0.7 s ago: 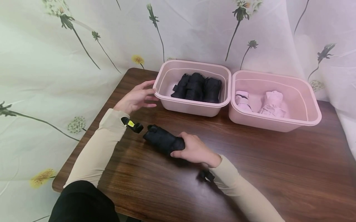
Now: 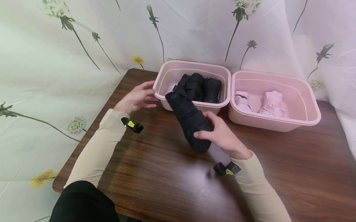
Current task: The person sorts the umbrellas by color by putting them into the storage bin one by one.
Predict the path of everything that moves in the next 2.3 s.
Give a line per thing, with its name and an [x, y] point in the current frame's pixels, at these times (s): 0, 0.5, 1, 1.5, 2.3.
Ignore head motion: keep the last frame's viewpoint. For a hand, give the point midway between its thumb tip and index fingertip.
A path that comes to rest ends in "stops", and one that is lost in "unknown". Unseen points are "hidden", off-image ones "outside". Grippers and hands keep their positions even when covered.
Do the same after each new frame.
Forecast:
black folded umbrella: [189, 120] [211, 100] [217, 81] [209, 72] [191, 77]
right hand: [188, 127] [204, 110] [206, 93] [200, 80] [183, 81]

